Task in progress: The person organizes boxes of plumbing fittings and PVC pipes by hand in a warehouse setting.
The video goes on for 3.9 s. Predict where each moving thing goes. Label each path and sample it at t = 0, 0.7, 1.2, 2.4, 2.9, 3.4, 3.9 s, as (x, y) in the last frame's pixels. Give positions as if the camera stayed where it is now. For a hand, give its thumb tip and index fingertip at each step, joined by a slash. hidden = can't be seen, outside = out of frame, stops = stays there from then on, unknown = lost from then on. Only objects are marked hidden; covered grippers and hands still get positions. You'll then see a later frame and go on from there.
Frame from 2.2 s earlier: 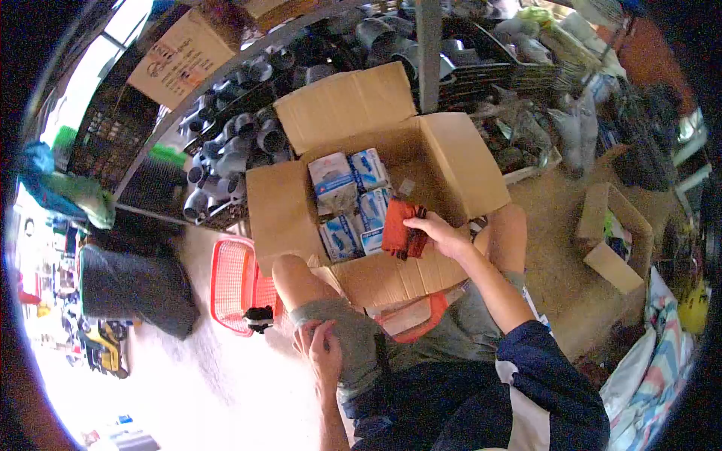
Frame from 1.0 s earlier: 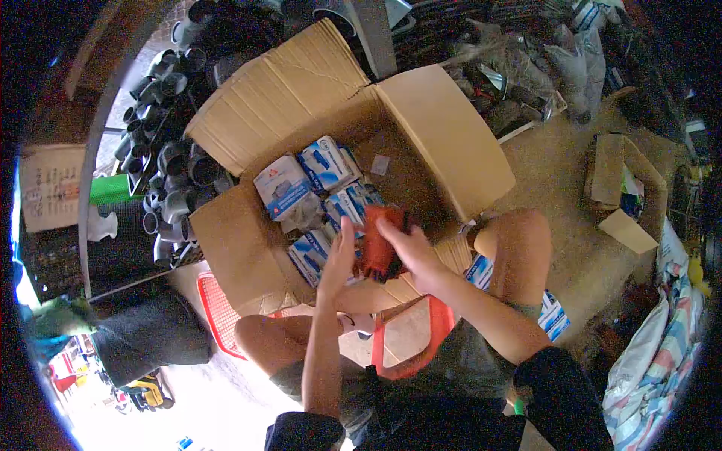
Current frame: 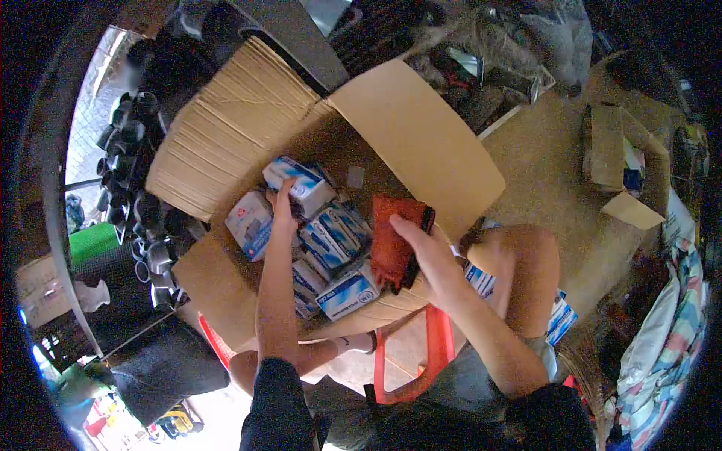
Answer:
red cloth: (397, 240) (282, 427) (267, 440) (297, 445) (326, 441) (298, 447) outside
blue and white ball valve box: (298, 185) (342, 393) (335, 418) (279, 394) (302, 393) (310, 392) (315, 406)
left hand: (290, 178)/(286, 178) (290, 389)/(312, 363) (285, 411)/(302, 382) (256, 403)/(264, 383) (266, 397)/(281, 376) (281, 404)/(288, 377) (279, 411)/(295, 389)
right hand: (400, 216)/(396, 221) (289, 435)/(265, 411) (281, 443)/(245, 434) outside/(284, 440) (335, 442)/(306, 440) (292, 449)/(264, 437) outside/(285, 448)

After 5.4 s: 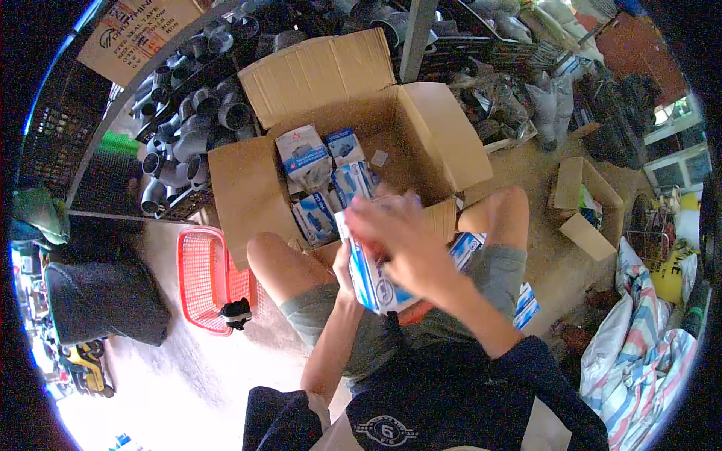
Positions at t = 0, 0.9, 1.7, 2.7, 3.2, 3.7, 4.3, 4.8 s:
red cloth: (370, 235) (420, 278) (442, 207) (385, 228) (436, 275) (449, 238) (397, 196) (366, 263)
blue and white ball valve box: (378, 268) (357, 236) (408, 265) (381, 264) (375, 233) (391, 252) (375, 257) (378, 253)
left hand: (340, 236)/(364, 214) (310, 233)/(344, 213) (380, 241)/(398, 231) (344, 235)/(365, 215) (340, 232)/(368, 215) (369, 233)/(374, 225) (327, 237)/(361, 210) (333, 235)/(358, 210)
right hand: (370, 258)/(352, 217) (412, 285)/(419, 248) (430, 232)/(435, 191) (380, 248)/(368, 202) (429, 287)/(425, 259) (449, 234)/(433, 210) (388, 212)/(395, 172) (361, 274)/(337, 236)

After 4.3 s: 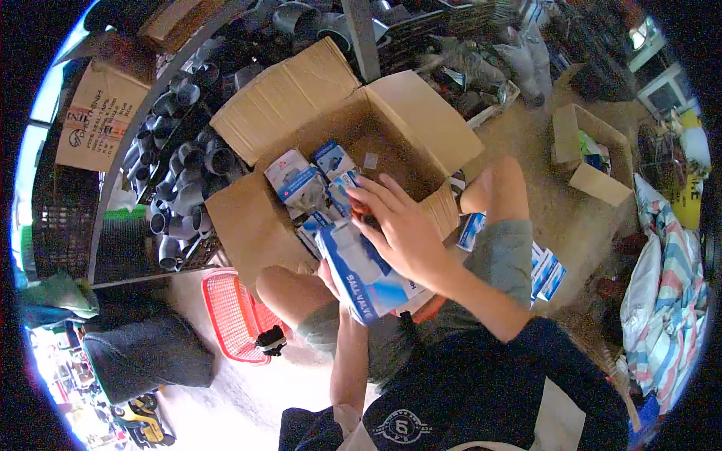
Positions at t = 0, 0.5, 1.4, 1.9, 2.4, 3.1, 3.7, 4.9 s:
red cloth: (363, 210) (346, 281) (363, 277) (375, 231) (355, 248) (402, 229) (433, 210) (372, 246)
blue and white ball valve box: (367, 268) (369, 264) (341, 251) (368, 267) (384, 280) (375, 273) (397, 250) (365, 245)
left hand: (316, 260)/(342, 227) (322, 256)/(341, 227) (298, 267)/(323, 229) (317, 259)/(345, 225) (332, 253)/(351, 224) (323, 262)/(352, 219) (353, 243)/(375, 226) (335, 249)/(359, 225)
right hand: (359, 227)/(354, 188) (346, 292)/(311, 263) (364, 293)/(344, 261) (372, 235)/(357, 189) (354, 270)/(322, 249) (401, 235)/(400, 198) (424, 223)/(429, 187) (370, 275)/(342, 246)

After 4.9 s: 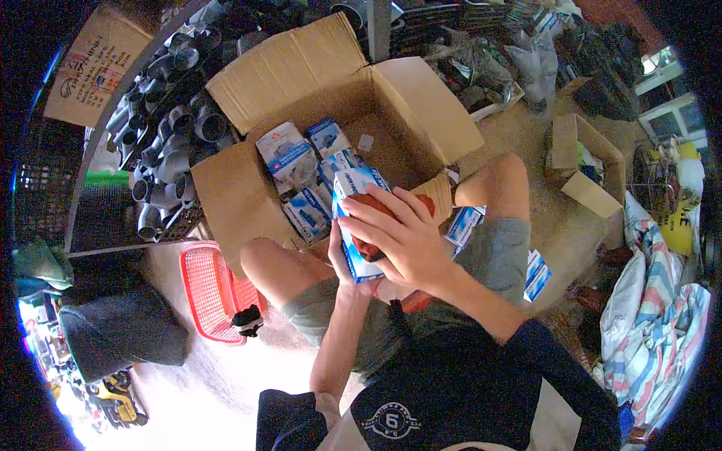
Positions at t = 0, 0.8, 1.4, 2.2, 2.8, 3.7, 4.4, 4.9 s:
red cloth: (378, 222) (345, 228) (384, 239) (487, 191) (577, 239) (538, 242) (531, 173) (445, 162)
blue and white ball valve box: (363, 223) (360, 212) (431, 208) (363, 235) (520, 213) (504, 233) hidden hidden
left hand: (331, 224)/(359, 201) (328, 222)/(352, 205) (422, 255)/(379, 208) (404, 256)/(354, 216) (556, 222)/(515, 181) (378, 282)/(367, 252) (541, 282)/(551, 266) (376, 261)/(372, 239)
right hand: (371, 254)/(346, 219) (353, 239)/(324, 208) (380, 258)/(372, 213) (497, 175)/(487, 173) (576, 233)/(561, 222) (516, 240)/(519, 222) (542, 140)/(526, 132) (441, 137)/(436, 135)

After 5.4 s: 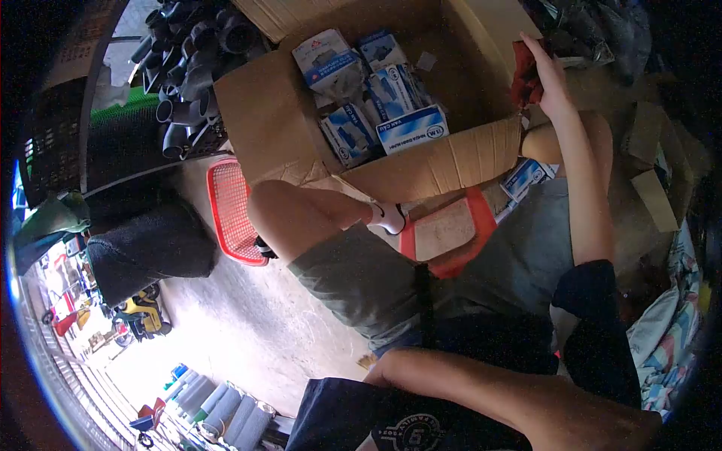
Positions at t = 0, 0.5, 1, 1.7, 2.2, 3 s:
red cloth: (526, 74) (511, 63) (528, 42) (535, 35) (520, 79) (346, 178)
blue and white ball valve box: (412, 129) (412, 129) (427, 125) (406, 99) (373, 152) (405, 217)
left hand: (439, 213)/(437, 179) (535, 206)/(531, 163) (420, 142)/(419, 112) (411, 105)/(385, 69) (333, 161)/(370, 129) (344, 183)/(392, 149)
right hand: (524, 35)/(524, 41) (512, 26)/(507, 42) (536, 10)/(524, 14) (550, 17)/(533, 12) (543, 55)/(517, 38) (365, 232)/(313, 165)

